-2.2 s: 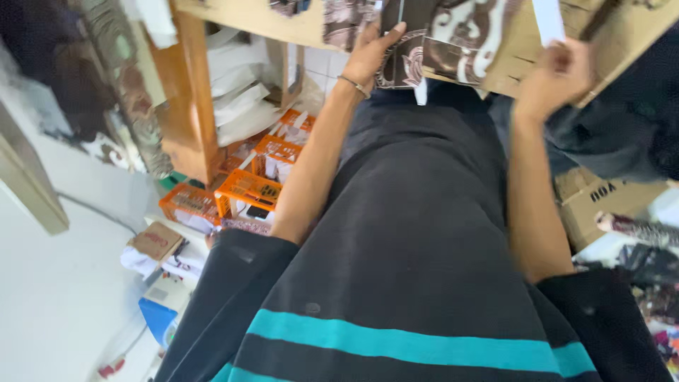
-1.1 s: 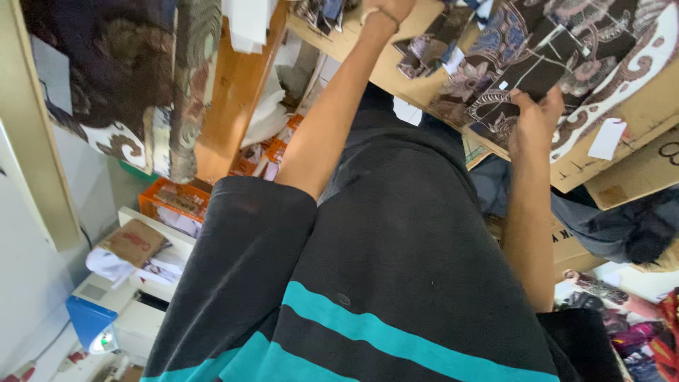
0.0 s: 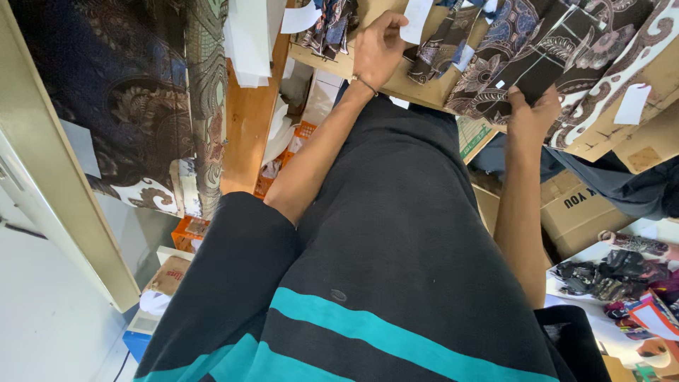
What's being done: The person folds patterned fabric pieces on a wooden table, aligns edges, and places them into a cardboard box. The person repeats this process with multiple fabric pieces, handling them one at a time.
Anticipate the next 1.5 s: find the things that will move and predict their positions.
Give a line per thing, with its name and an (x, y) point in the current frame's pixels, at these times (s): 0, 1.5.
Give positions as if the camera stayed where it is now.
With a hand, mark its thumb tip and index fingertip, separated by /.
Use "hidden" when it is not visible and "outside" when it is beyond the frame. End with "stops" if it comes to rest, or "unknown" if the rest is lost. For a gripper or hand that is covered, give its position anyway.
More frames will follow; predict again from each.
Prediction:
stack of dark brown fabric pieces: (543, 62) (675, 139)
tied bundle of batik strips: (450, 40) (488, 59)
white paper slip: (417, 19) (450, 25)
left hand: (400, 35)/(403, 22) (505, 48)/(491, 22)
right hand: (511, 90)/(524, 72) (663, 135)/outside

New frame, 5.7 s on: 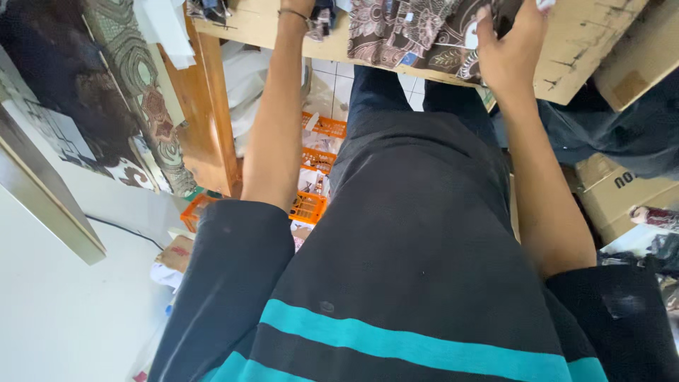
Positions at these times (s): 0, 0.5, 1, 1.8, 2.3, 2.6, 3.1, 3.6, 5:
stack of dark brown fabric pieces: (499, 16) outside outside outside outside outside stops
tied bundle of batik strips: hidden hidden hidden (363, 5) (360, 8) (375, 16) (393, 14) (381, 8) (393, 14)

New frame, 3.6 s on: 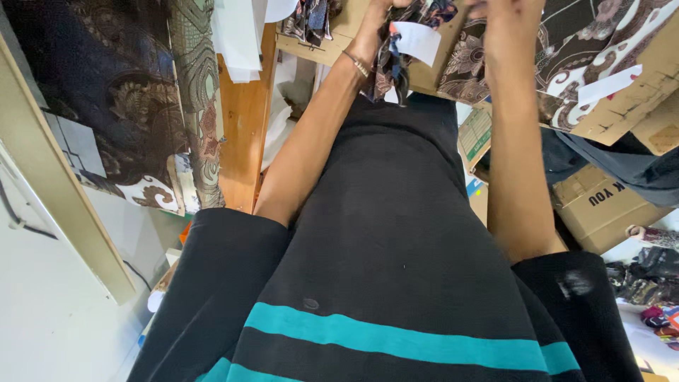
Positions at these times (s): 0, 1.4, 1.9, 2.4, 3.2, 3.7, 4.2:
tied bundle of batik strips: (401, 42) (411, 49) (415, 49) (429, 16) (428, 43) (424, 41) (390, 40)
left hand: outside/(413, 13) (424, 12)/(433, 23) (431, 18)/(422, 28) (421, 18)/(410, 16) (418, 8)/(430, 24) (406, 18)/(411, 11) (400, 2)/(409, 8)
right hand: outside outside (445, 20)/(454, 16) (448, 8)/(454, 18) (441, 28)/outside (456, 23)/outside (460, 9)/(467, 2)

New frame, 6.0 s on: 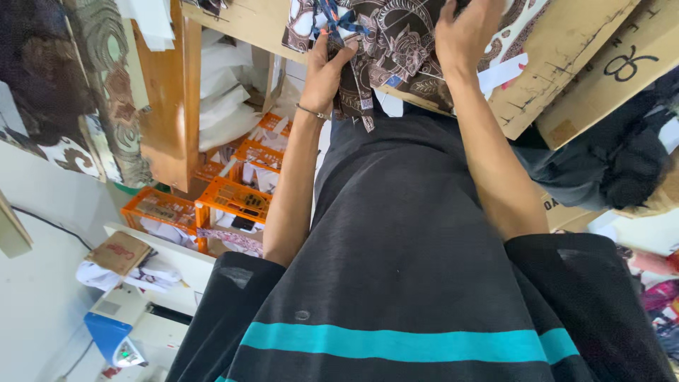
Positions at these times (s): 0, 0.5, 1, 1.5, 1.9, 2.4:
tied bundle of batik strips: (348, 58) (323, 93) (363, 74) (464, 54) (459, 59) (449, 54)
left hand: (354, 47)/(351, 33) (325, 80)/(319, 66) (371, 64)/(364, 50) (479, 31)/(480, 6) (477, 27)/(476, 13) (463, 16)/(460, 6)

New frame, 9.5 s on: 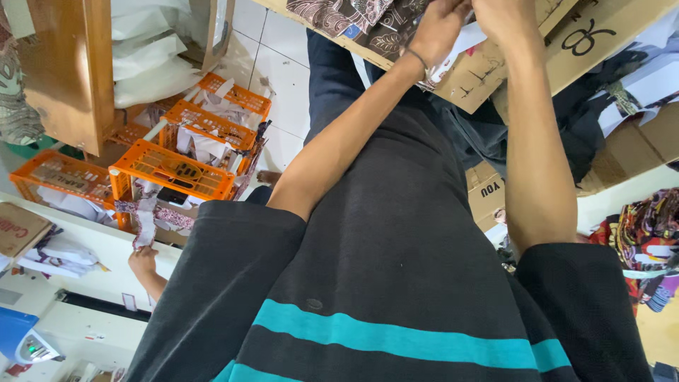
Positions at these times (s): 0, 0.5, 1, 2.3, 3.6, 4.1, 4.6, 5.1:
tied bundle of batik strips: (458, 13) (468, 6) (472, 9) (467, 12) (448, 26) (435, 39) (434, 41) (431, 45)
left hand: (468, 1)/(475, 9) outside/(468, 8) outside/(478, 16) (458, 12)/(456, 7) outside (458, 2)/outside (458, 8)/(451, 1) (453, 3)/(460, 8)

